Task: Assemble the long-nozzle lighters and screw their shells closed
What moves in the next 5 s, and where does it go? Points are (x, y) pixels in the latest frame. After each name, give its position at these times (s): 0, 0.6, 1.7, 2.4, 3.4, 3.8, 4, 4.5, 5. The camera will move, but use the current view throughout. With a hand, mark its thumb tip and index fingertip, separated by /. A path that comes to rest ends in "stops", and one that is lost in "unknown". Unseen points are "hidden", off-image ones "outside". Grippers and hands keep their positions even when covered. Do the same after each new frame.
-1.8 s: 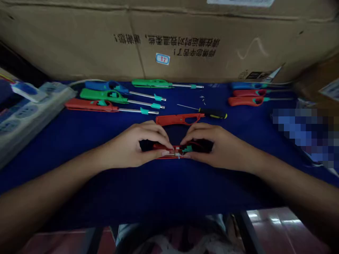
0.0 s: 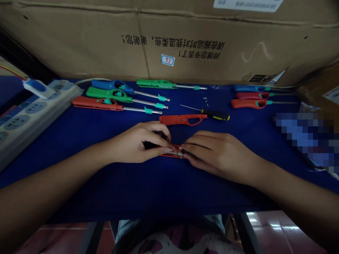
red long-nozzle lighter body with green trigger: (186, 151) (186, 152) (188, 152) (190, 150) (192, 151) (193, 152) (194, 150) stops
red lighter shell half: (182, 119) (182, 119) (182, 119) (182, 119) (182, 119) (182, 119) (180, 122) (179, 118) (192, 103)
left hand: (169, 149)/(177, 150) (168, 150)/(177, 150) (168, 150)/(178, 151) (167, 150)/(177, 151) (172, 156)/(190, 148) (171, 154)/(178, 148) (174, 155)/(180, 147) (161, 126)/(173, 112) (166, 154)/(169, 153)
right hand: (189, 156)/(184, 154) (188, 154)/(179, 152) (186, 157)/(176, 153) (203, 144)/(193, 139) (210, 124)/(207, 122) (208, 122)/(203, 117) (200, 126)/(197, 124) (204, 129)/(203, 129) (207, 117)/(210, 118)

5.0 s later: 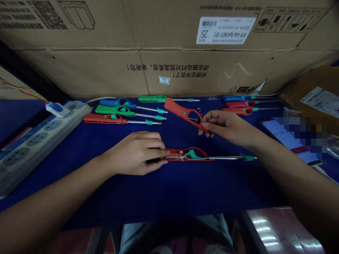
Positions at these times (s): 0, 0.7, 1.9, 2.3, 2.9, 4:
red lighter shell half: (185, 114) (180, 124) (179, 124) (173, 127) stops
left hand: (167, 159)/(169, 158) (166, 155)/(172, 156) (166, 150)/(171, 152) (167, 157)/(168, 156) (174, 157)/(180, 153) (173, 154)/(180, 153)
right hand: (199, 125)/(202, 126) (196, 143)/(193, 146) (190, 144)/(191, 141) (187, 154)/(184, 147) (188, 152)/(184, 148) (187, 151)/(186, 148)

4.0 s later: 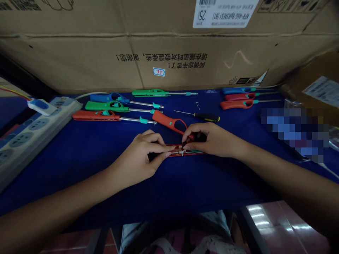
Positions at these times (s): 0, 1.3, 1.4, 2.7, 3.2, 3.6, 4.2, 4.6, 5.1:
red long-nozzle lighter body with green trigger: (189, 150) (193, 148) (193, 148) (193, 148) (192, 150) (193, 149) (193, 147) stops
red lighter shell half: (171, 123) (184, 134) (183, 134) (182, 144) (182, 147) (184, 147) (185, 144) stops
left hand: (169, 152)/(177, 150) (167, 149)/(174, 136) (168, 150)/(174, 135) (166, 154)/(174, 143) (166, 155)/(174, 147) (170, 154)/(176, 145) (173, 152)/(180, 141) (173, 152)/(180, 141) (175, 155)/(181, 144)
right hand: (184, 148)/(183, 144) (211, 122)/(208, 128) (211, 122)/(206, 126) (214, 143)/(210, 143) (212, 148)/(210, 152) (212, 147)/(211, 149) (215, 142)/(209, 147) (216, 142)/(209, 147) (216, 143)/(212, 149)

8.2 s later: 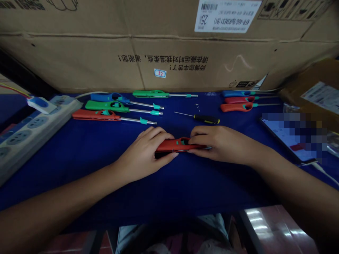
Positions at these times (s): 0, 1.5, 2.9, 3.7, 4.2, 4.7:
red lighter shell half: (176, 144) (174, 144) (175, 144) (167, 138) (168, 135) (167, 133)
left hand: (176, 154)/(175, 142) (173, 149)/(175, 142) (176, 150)/(178, 141) (167, 144)/(175, 136) (169, 161)/(183, 159) (166, 161)/(185, 157)

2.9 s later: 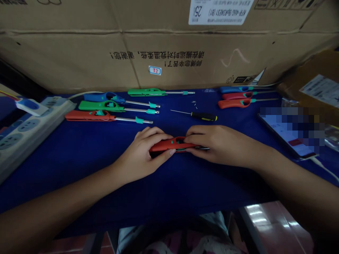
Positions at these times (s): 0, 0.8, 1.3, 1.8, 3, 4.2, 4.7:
red lighter shell half: (172, 143) (164, 138) (164, 134) (163, 132) stops
left hand: (173, 149)/(175, 140) (164, 144)/(171, 135) (166, 161)/(181, 158) (163, 161)/(182, 156) (167, 157)/(177, 154) (168, 154)/(177, 153) (168, 153)/(177, 154)
right hand: (189, 150)/(185, 149) (187, 148)/(185, 150) (188, 149)/(185, 153) (188, 148)/(187, 154) (188, 148)/(183, 152) (188, 149)/(183, 153) (196, 146)/(190, 148)

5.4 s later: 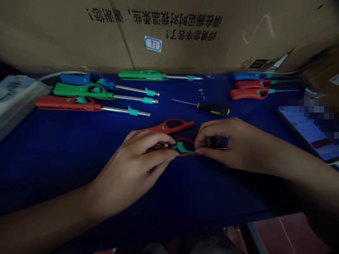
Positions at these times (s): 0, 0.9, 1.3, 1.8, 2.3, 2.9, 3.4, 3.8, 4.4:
red lighter shell half: (163, 128) (163, 128) (163, 128) (163, 128) (163, 128) (164, 130) (166, 131) (169, 141) (174, 149)
left hand: (170, 155)/(180, 157) (171, 155)/(180, 157) (171, 155)/(180, 156) (171, 157)/(177, 159) (173, 156)/(179, 159) (155, 135)/(156, 127) (158, 140)/(158, 126) (156, 155)/(161, 140) (160, 157)/(168, 144)
right hand: (200, 149)/(196, 152) (200, 151)/(195, 153) (199, 151)/(194, 152) (197, 151)/(193, 152) (197, 153)/(192, 153) (193, 129)/(188, 126) (193, 131)/(193, 129) (205, 143)/(204, 142) (207, 153)/(210, 154)

